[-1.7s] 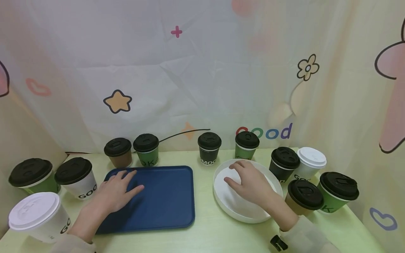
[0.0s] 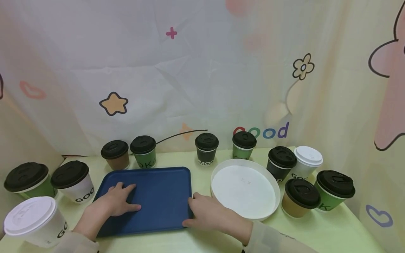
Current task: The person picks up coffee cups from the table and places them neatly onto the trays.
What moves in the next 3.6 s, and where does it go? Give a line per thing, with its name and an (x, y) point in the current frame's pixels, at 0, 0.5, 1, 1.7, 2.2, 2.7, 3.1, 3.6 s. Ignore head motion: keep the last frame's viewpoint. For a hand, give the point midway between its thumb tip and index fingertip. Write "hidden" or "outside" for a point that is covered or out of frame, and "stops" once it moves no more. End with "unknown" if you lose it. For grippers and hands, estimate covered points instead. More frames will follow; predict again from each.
blue rectangular tray: (146, 200) (145, 200) (145, 201) (145, 200) (144, 201) (145, 203) (146, 207) (147, 210)
right hand: (189, 209) (189, 208) (189, 209) (189, 207) (189, 210) (190, 213) (193, 219) (194, 222)

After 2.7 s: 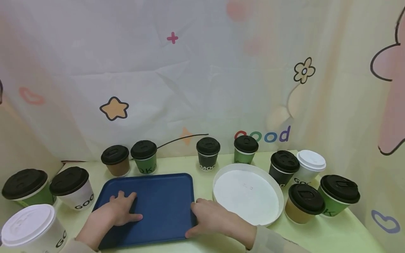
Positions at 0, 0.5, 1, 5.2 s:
left hand: (145, 201) (146, 206) (146, 210) (54, 234)
right hand: (192, 219) (196, 226) (196, 229) (196, 229)

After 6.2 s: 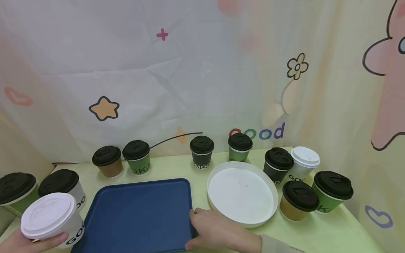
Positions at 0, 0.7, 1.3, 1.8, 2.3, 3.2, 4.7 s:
white cup with white lid: (54, 220) (118, 207) (142, 200) (153, 194) (160, 186) (172, 177) (172, 177)
left hand: (79, 212) (129, 202) (153, 195) (163, 190) (170, 183) (181, 175) (155, 181)

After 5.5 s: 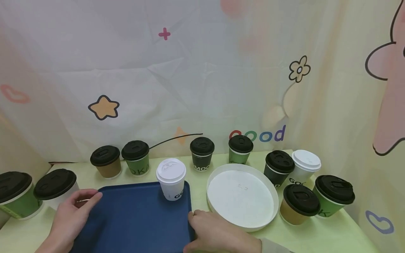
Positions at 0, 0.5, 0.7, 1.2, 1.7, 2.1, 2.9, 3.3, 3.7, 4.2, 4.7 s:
white cup with black lid: (58, 189) (58, 189) (58, 189) (58, 189) (59, 190) (59, 191) (61, 186) (74, 181) (99, 182) (125, 186) (136, 185)
left hand: (108, 185) (88, 193) (79, 199) (63, 201) (66, 193) (77, 180) (80, 174) (97, 171) (116, 174) (139, 181) (148, 181)

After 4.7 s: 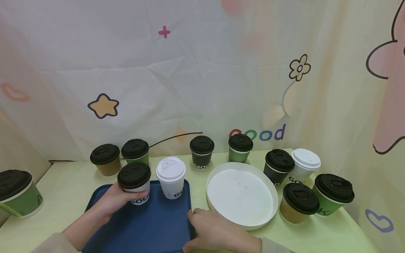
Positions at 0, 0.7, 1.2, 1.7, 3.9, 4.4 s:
left hand: (148, 180) (154, 179) (151, 181) (134, 184) (22, 189) (24, 186)

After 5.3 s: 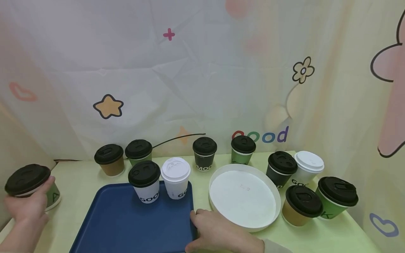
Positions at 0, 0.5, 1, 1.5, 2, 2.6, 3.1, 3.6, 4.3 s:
green cup with black lid: (33, 188) (53, 181) (71, 178) (94, 181) (107, 185) (110, 184) stops
left hand: (45, 176) (67, 168) (89, 165) (111, 167) (121, 173) (125, 175) (107, 185) (90, 175) (101, 158)

